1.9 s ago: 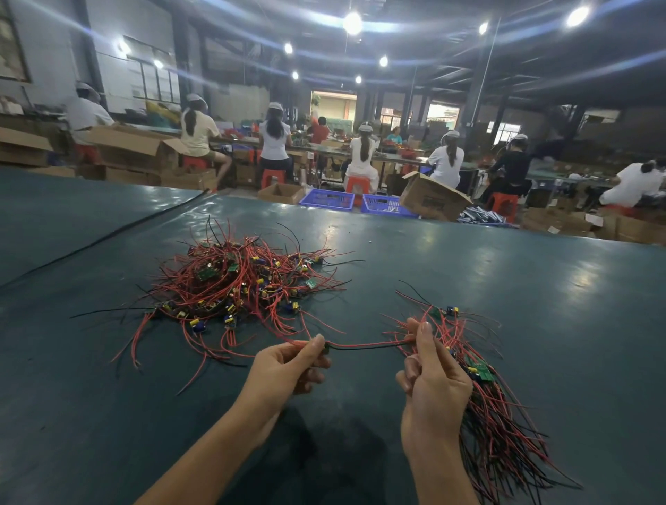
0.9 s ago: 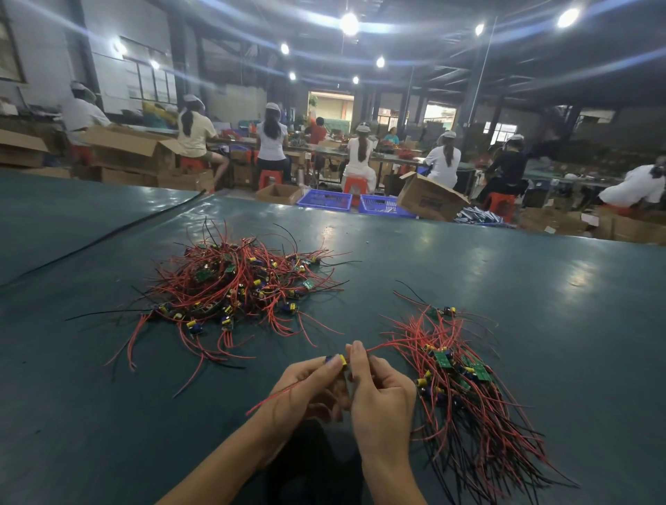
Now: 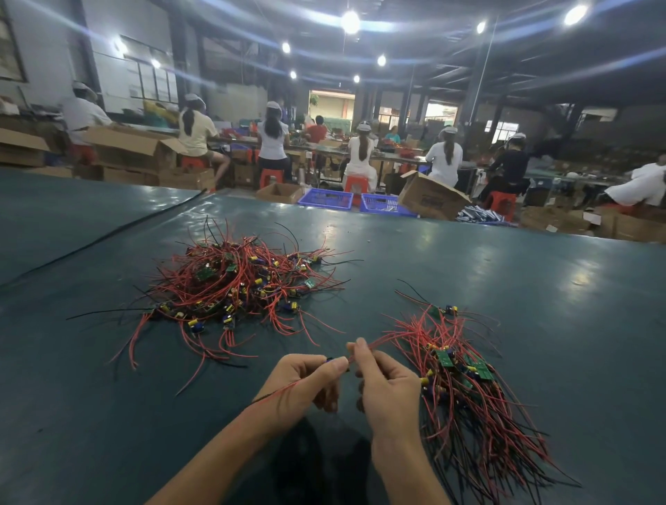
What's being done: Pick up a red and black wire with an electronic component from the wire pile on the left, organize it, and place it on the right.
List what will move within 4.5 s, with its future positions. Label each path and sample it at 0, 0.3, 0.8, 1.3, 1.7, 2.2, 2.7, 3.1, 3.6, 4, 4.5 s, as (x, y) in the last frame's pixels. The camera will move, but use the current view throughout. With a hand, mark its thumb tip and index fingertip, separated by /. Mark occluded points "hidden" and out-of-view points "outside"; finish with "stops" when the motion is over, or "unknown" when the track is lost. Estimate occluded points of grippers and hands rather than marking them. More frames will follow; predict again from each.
red and black wire with small circuit board: (339, 362) (344, 372) (330, 354) (395, 343) (402, 356) (408, 360) hidden hidden hidden hidden hidden
red and black wire with small circuit board: (288, 306) (288, 306) (288, 306) (288, 306) (288, 306) (288, 306) (287, 307) (287, 307) (286, 308) (298, 309) (329, 335)
left hand: (349, 357)/(339, 396) (351, 368)/(336, 399) (349, 359)/(347, 374) (315, 358)/(318, 360) (254, 341)/(247, 316) (267, 355)/(260, 331) (294, 322)/(301, 297) (291, 319)/(294, 299) (280, 314)/(288, 300) (294, 308)/(302, 296) (314, 335)/(325, 330)
right hand: (355, 338)/(343, 345) (418, 332)/(405, 338) (344, 340)/(330, 362) (379, 334)/(388, 321) (393, 348)/(400, 330) (388, 364)/(391, 342) (369, 364)/(396, 332) (356, 367)/(373, 341) (369, 359)/(379, 340) (368, 356)/(377, 336) (337, 342)/(323, 366)

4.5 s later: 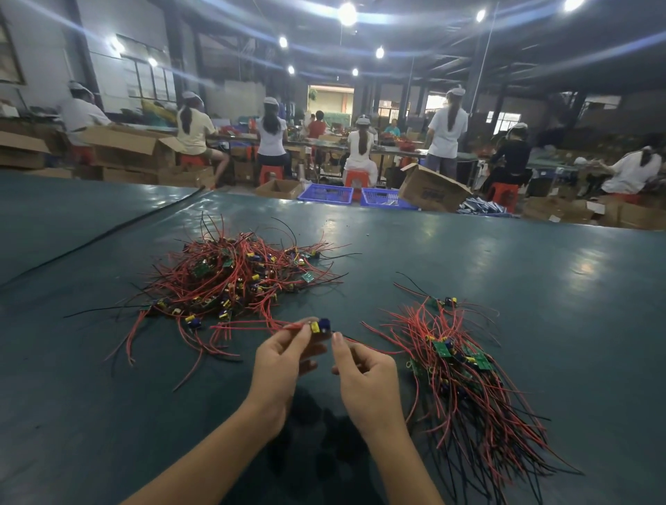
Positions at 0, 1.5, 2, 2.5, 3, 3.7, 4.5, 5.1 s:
red and black wire with small circuit board: (321, 327) (335, 354) (309, 332) (283, 336) (321, 343) (315, 363) (318, 359) (294, 345)
left hand: (309, 328)/(320, 323) (339, 350)/(336, 372) (303, 329)/(317, 338) (290, 320)/(295, 348) (327, 358)/(343, 368) (333, 351)/(335, 373) (336, 341)/(334, 390) (320, 335)/(307, 385)
right hand: (331, 334)/(316, 358) (375, 328)/(363, 335) (409, 322)/(393, 322) (381, 320)/(349, 340) (343, 334)/(327, 345) (334, 344)/(314, 362) (336, 338)/(323, 360) (376, 327)/(366, 346)

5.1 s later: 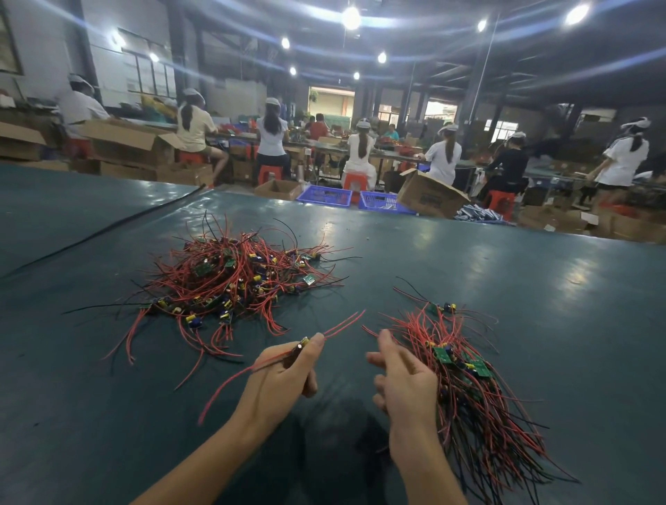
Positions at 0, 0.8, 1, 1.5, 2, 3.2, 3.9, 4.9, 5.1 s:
red and black wire with small circuit board: (300, 348) (379, 346) (408, 369) hidden hidden hidden hidden hidden hidden
red and black wire with small circuit board: hidden hidden hidden hidden hidden (331, 346) (326, 350) (323, 370) (314, 349)
left hand: (324, 338)/(311, 387) (308, 364)/(308, 352) (257, 342)/(251, 314) (233, 339)/(236, 330) (254, 339)/(251, 334) (319, 341)/(332, 337) (321, 339)/(323, 352) (338, 363)/(321, 391) (320, 338)/(316, 370)
right hand: (380, 331)/(369, 350) (383, 341)/(380, 332) (397, 352)/(396, 340) (324, 373)/(335, 353) (357, 368)/(383, 345) (361, 337)/(343, 363) (335, 346)/(329, 354) (445, 345)/(438, 354) (429, 325)/(408, 340)

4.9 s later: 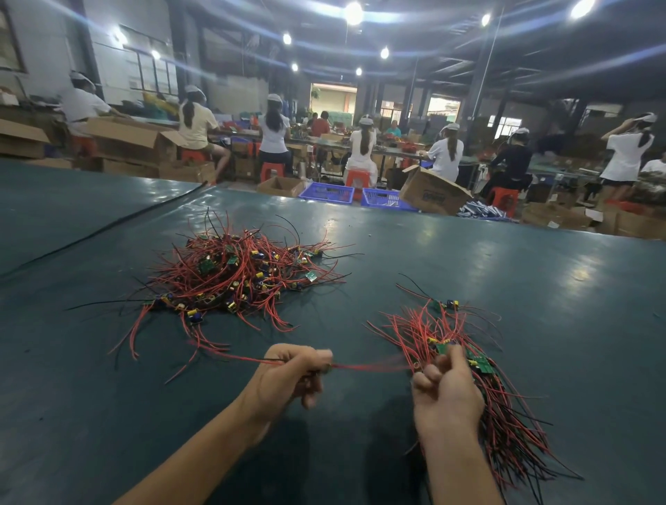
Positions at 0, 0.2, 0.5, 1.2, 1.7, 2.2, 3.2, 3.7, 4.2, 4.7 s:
red and black wire with small circuit board: (325, 364) (316, 344) (341, 364) (331, 332) (307, 332) (342, 342) (338, 359) (334, 352) (341, 358) (339, 353)
left hand: (341, 358)/(323, 386) (322, 333)/(318, 365) (348, 360)/(337, 389) (321, 328)/(332, 344) (306, 329)/(319, 340) (331, 371)/(346, 355) (350, 368)/(344, 370) (342, 359)/(341, 355) (353, 369)/(349, 367) (342, 350)/(349, 360)
right hand: (447, 341)/(440, 350) (432, 321)/(410, 335) (347, 338)/(335, 349) (394, 326)/(374, 327) (331, 368)/(320, 358) (351, 333)/(337, 344) (432, 330)/(427, 336) (354, 338)/(352, 355) (414, 332)/(418, 337) (344, 352)/(336, 330)

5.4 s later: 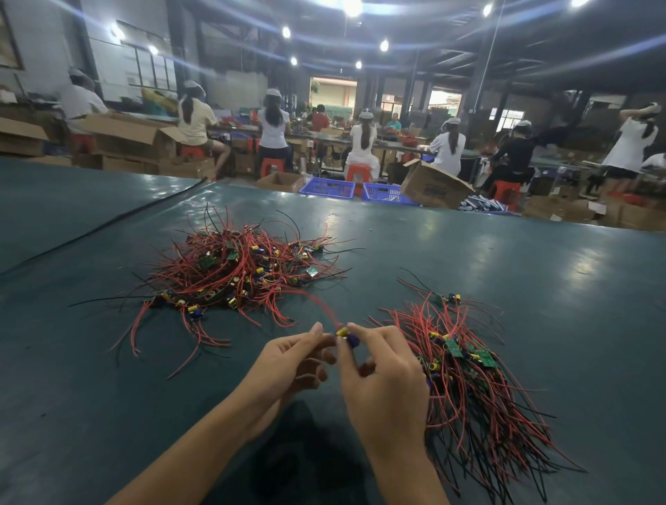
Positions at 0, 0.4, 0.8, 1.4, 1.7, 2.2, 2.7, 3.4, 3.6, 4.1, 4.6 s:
red and black wire with small circuit board: (348, 336) (417, 358) hidden hidden hidden hidden hidden hidden hidden hidden hidden
red and black wire with small circuit board: (195, 311) (195, 311) (200, 314) (261, 314) (297, 335) (307, 351) (291, 332) (292, 325) (312, 337) (338, 336) (334, 332)
red and black wire with small circuit board: hidden hidden hidden (244, 323) (279, 344) (292, 361) (298, 360) (298, 360) (298, 360) hidden hidden
left hand: (327, 327)/(344, 345) (275, 331)/(274, 316) (228, 323)/(207, 326) (276, 329)/(286, 325) (316, 348)/(328, 348) (298, 364)/(322, 335) (306, 337)/(291, 327) (303, 329)/(290, 324) (315, 350)/(308, 339) (331, 350)/(321, 350) (314, 319)/(332, 322)
right hand: (337, 339)/(342, 326) (402, 345)/(412, 330) (359, 359)/(377, 334) (352, 349)/(368, 328) (322, 349)/(326, 342) (334, 350)/(329, 350) (353, 333)/(374, 313) (307, 354)/(306, 341) (322, 341)/(321, 335) (351, 330)/(348, 336) (351, 332)/(343, 333)

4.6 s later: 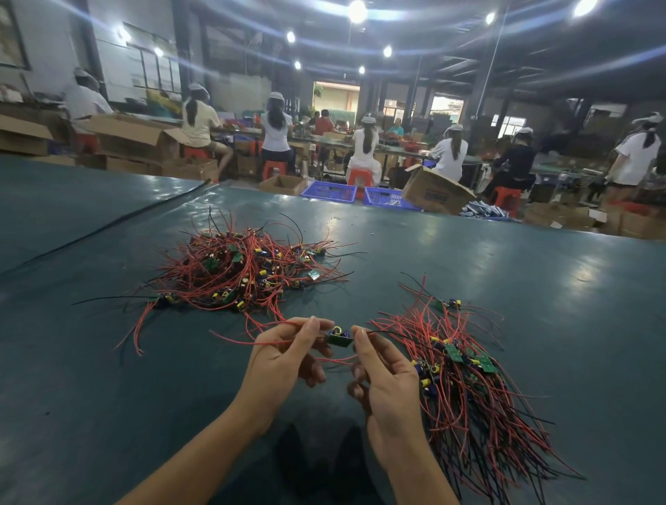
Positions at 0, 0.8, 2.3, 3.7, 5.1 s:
red and black wire with small circuit board: (339, 336) (337, 348) (337, 359) (321, 345) (326, 353)
left hand: (318, 323)/(335, 326) (349, 353)/(354, 363) (354, 354)/(343, 381) (325, 331)/(338, 367) (354, 342)/(344, 387)
right hand: (354, 336)/(347, 336) (349, 337)/(339, 346) (383, 331)/(374, 344) (342, 335)/(325, 341) (365, 329)/(352, 337)

